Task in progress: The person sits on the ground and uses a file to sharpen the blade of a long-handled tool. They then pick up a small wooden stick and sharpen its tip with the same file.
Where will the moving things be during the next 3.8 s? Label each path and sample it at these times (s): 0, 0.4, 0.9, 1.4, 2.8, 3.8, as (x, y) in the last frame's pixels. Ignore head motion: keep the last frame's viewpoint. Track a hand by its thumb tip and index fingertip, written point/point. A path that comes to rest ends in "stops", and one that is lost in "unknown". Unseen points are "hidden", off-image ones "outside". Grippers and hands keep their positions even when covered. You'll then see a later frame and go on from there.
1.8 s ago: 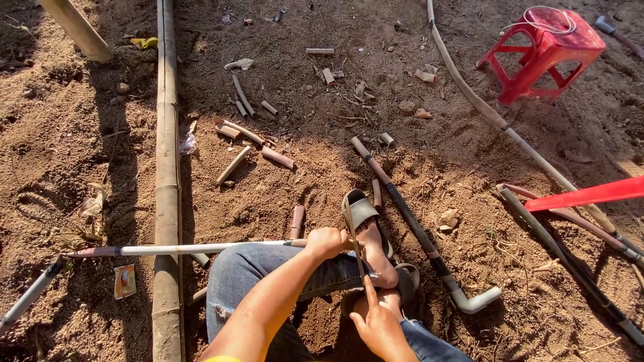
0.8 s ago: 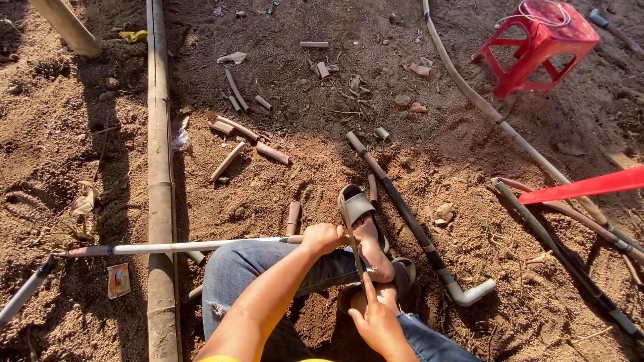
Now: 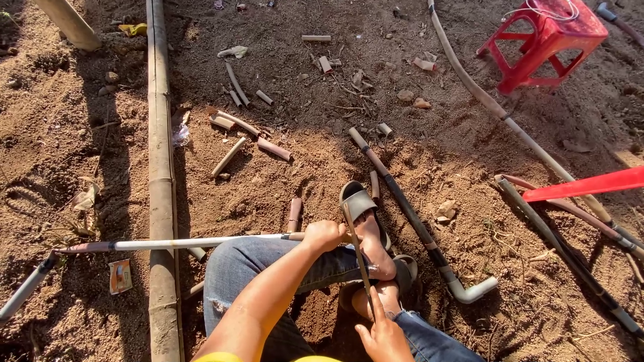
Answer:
right hand: (361, 329)/(376, 287) (355, 313)/(371, 275) (358, 317)/(371, 276) (355, 311)/(371, 272) (359, 312)/(372, 275) (357, 317)/(372, 277)

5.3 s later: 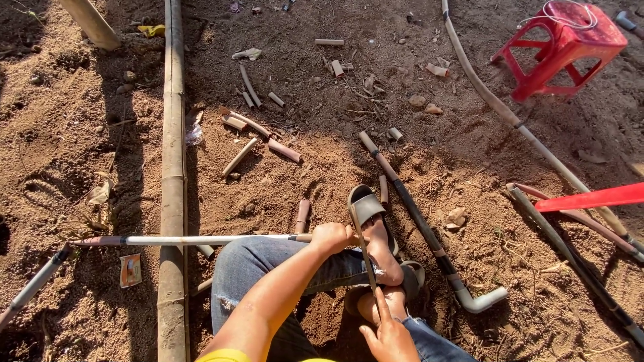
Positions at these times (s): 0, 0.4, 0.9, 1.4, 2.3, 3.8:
right hand: (366, 330)/(383, 289) (364, 332)/(382, 290) (364, 331)/(381, 290) (361, 327)/(378, 285) (358, 316)/(376, 277) (362, 335)/(378, 292)

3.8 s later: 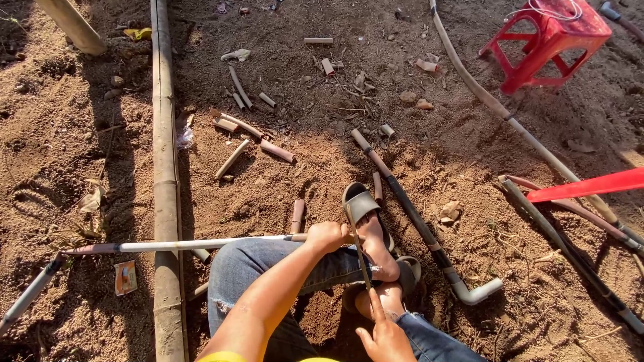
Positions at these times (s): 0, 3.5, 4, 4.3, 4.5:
long white pipe with brown jointed ends: (191, 244) (248, 245) (261, 246) (206, 246) (201, 249)
left hand: (356, 233)/(336, 237) (330, 227)/(326, 242) (325, 216)/(341, 239) (314, 211)/(341, 222) (345, 235)/(334, 246)
right hand: (361, 333)/(376, 290) (364, 318)/(375, 279) (365, 318)/(378, 279) (372, 332)/(385, 290) (367, 319)/(379, 280)

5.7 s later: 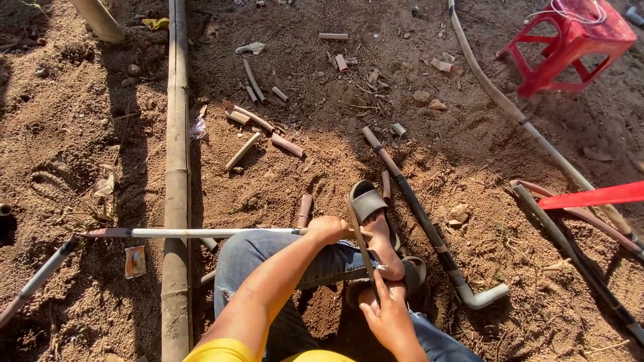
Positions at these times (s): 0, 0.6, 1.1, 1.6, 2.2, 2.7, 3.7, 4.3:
long flat metal file with black handle: (363, 249) (365, 255) (445, 276) (448, 277) (405, 258) (399, 245) (389, 222) (325, 173)
long white pipe with brown jointed ends: (199, 233) (200, 234) (196, 241) (204, 234) (216, 189) stops
left hand: (347, 231)/(334, 234) (344, 228)/(335, 236) (343, 229)/(329, 240) (340, 219)/(329, 224) (157, 298)/(152, 300) (191, 355)/outside (192, 351)/(148, 351) (191, 354)/(147, 355)
right hand: (365, 309)/(378, 273) (366, 311)/(379, 274) (440, 319)/(457, 306) (441, 320)/(456, 306) (414, 295)/(423, 278) (408, 275)/(414, 267) (400, 265)/(408, 258) (334, 215)/(328, 213)

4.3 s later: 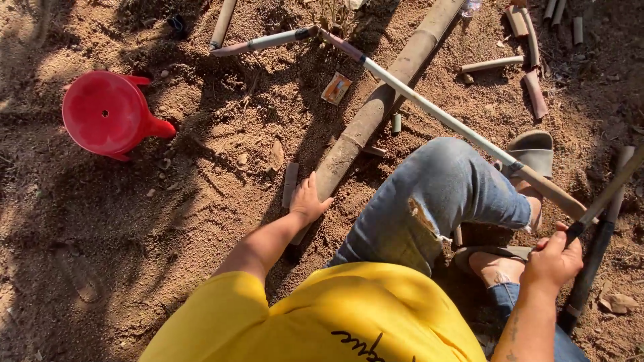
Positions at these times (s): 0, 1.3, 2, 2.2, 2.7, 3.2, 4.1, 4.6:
long flat metal file with black handle: (612, 191) (511, 49) (562, 75) (563, 81) (565, 76) (536, 80) outside outside
small black clip-like piece: (177, 25) (177, 25) (177, 25) (180, 32) outside (503, 124) outside outside
left hand: (331, 196)/(310, 169) (256, 130)/(247, 124) (189, 50)/(177, 33) (181, 50)/(160, 41) (254, 18)/(248, 8) (482, 152)/(474, 129) (604, 296)/(642, 257) (595, 293)/outside
right hand: (560, 232)/(555, 223) (514, 121)/(503, 119) (543, 115)/(537, 107) (546, 113)/(539, 107) (515, 123)/(522, 113) (467, 162)/(499, 127) (592, 284)/outside (613, 311)/(639, 301)

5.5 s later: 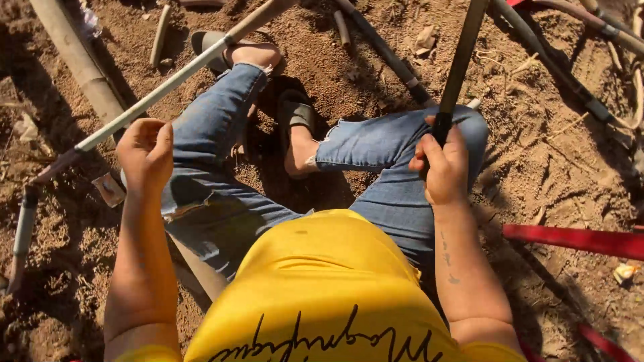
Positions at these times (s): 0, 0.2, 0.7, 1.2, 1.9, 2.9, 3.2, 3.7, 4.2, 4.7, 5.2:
long flat metal file with black handle: (462, 60) (397, 42) (369, 69) (347, 104) (351, 77) (358, 70) (371, 60) (320, 83) (322, 97) (300, 89) (302, 91)
long white pipe with brown jointed ends: (151, 99) (151, 99) (141, 124) (136, 135) (137, 160) outside outside (139, 197) (134, 210) (155, 221) (139, 218)
left hand: (168, 131)/(170, 129) (113, 161)/(112, 158) (223, 66)/(214, 62) (236, 75)/(231, 60) (267, 109)/(257, 108) unknown
right hand: (426, 139)/(427, 124) (391, 132)/(388, 119) (370, 152)/(368, 140) (364, 167)/(360, 156) (361, 165)/(358, 145) (362, 152)/(358, 136) (366, 151)/(363, 136) (353, 157)/(353, 124) (356, 162)/(351, 129) (344, 165)/(339, 131) (347, 159)/(337, 125)

